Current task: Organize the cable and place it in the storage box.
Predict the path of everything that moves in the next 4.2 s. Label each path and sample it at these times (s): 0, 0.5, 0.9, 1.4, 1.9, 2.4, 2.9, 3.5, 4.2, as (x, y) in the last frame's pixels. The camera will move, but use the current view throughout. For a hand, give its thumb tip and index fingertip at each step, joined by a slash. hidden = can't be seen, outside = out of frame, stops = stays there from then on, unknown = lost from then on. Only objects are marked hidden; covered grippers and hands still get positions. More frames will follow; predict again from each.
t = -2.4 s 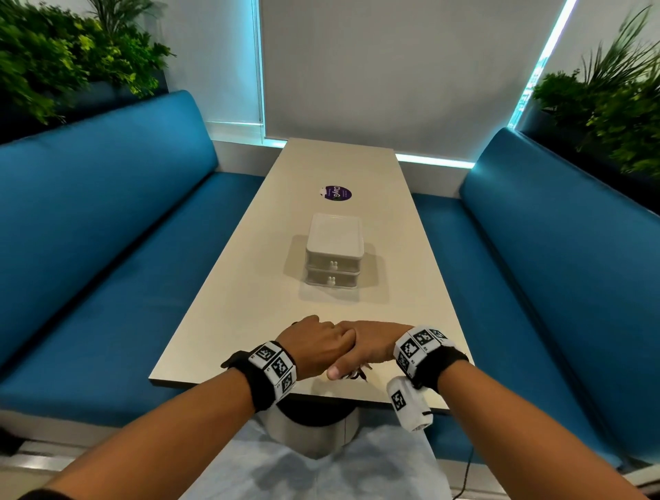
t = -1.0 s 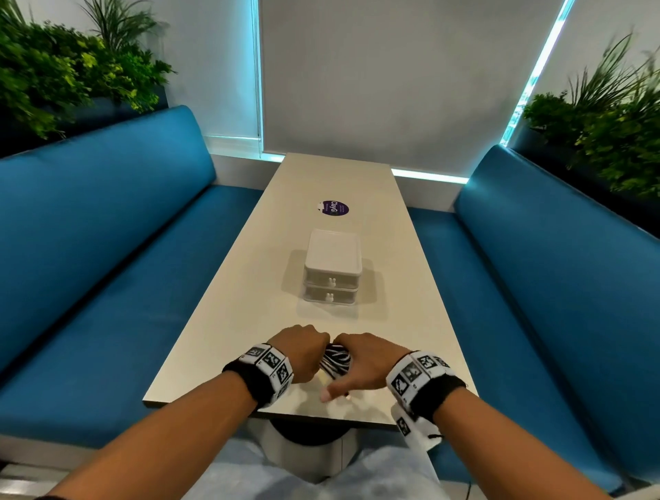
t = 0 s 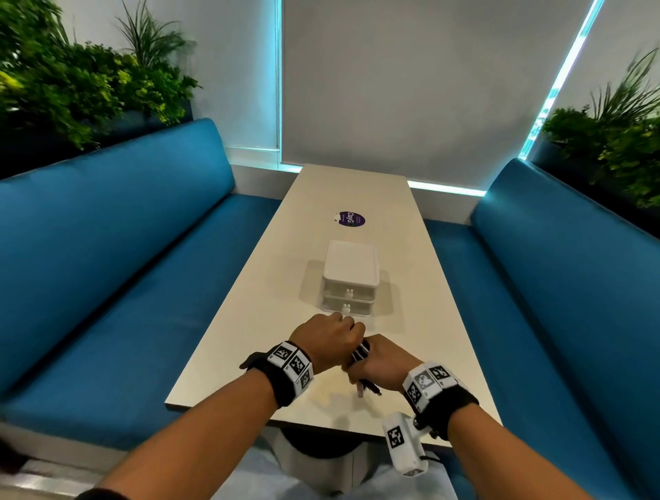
bundle of black and white cables: (360, 354) (356, 351) (356, 350) (352, 281) (345, 291) (342, 297) (344, 296) (343, 297) (344, 337)
clear plastic drawer: (346, 306) (346, 306) (346, 306) (346, 306) (349, 318) (352, 338) (346, 368) stops
left hand: (319, 361)/(333, 347) (336, 347)/(343, 339) (340, 347)/(345, 343) (322, 316)/(316, 304) (341, 330)/(331, 345) (349, 341)/(334, 348) (325, 327)/(324, 329) (324, 351)/(315, 341) (315, 330)/(311, 311)
right hand: (351, 376)/(350, 375) (356, 371)/(360, 363) (358, 351)/(363, 351) (364, 292)/(365, 285) (360, 304)/(359, 298) (354, 315)/(354, 306) (355, 315)/(355, 306) (355, 316)/(354, 306) (353, 364)/(357, 345)

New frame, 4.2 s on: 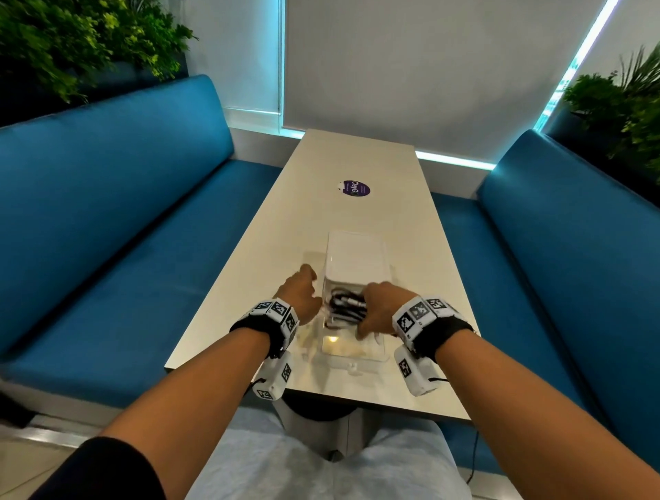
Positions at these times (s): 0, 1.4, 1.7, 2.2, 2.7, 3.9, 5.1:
bundle of black and white cables: (348, 307) (346, 316) (344, 313) (343, 322) (349, 325) (357, 321) (356, 322)
clear plastic drawer: (353, 345) (353, 345) (353, 345) (353, 345) (353, 345) (353, 345) (367, 335)
left hand: (317, 299)/(314, 281) (333, 314)/(340, 259) (337, 314)/(339, 258) (344, 299)/(340, 260) (340, 304)/(340, 264) (344, 318)/(338, 264) (334, 285)/(341, 255)
right hand: (356, 335)/(361, 316) (342, 316)/(355, 315) (347, 319)/(362, 305) (349, 312)/(364, 311) (359, 315)/(357, 320) (371, 305)/(373, 297) (357, 307)/(384, 315)

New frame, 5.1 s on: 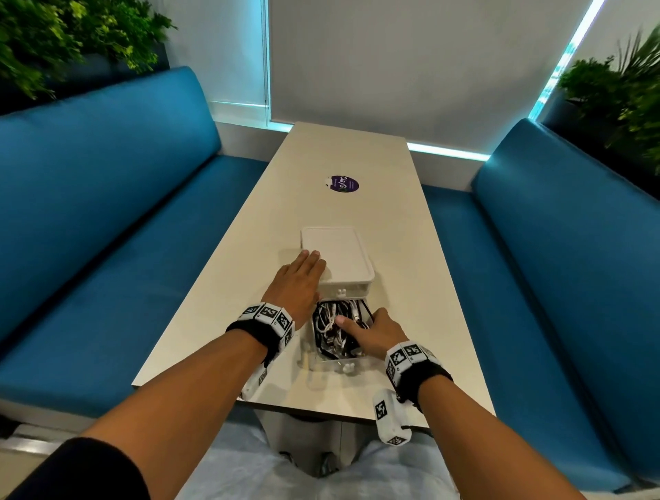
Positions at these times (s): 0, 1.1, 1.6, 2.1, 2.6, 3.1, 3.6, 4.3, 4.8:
white two-drawer storage box: (336, 262) (340, 263) (341, 268) (341, 268) (341, 268) (341, 268) (341, 268) (341, 268) (342, 275)
clear plastic drawer: (341, 353) (331, 342) (336, 333) (334, 339) (337, 341) (336, 329) (336, 330) (333, 324) (337, 317)
left hand: (316, 290)/(323, 258) (315, 306)/(324, 260) (318, 301)/(328, 260) (330, 313)/(329, 261) (335, 326)/(327, 261) (335, 320)/(328, 263) (335, 316)/(331, 266) (323, 315)/(331, 269) (315, 316)/(318, 304)
right hand: (339, 314)/(370, 319) (337, 305)/(363, 314) (343, 301)/(368, 312) (337, 327)/(364, 313) (337, 313)/(365, 306) (356, 307)/(371, 304) (343, 322)/(373, 321) (339, 324)/(343, 327) (362, 330)/(365, 310)

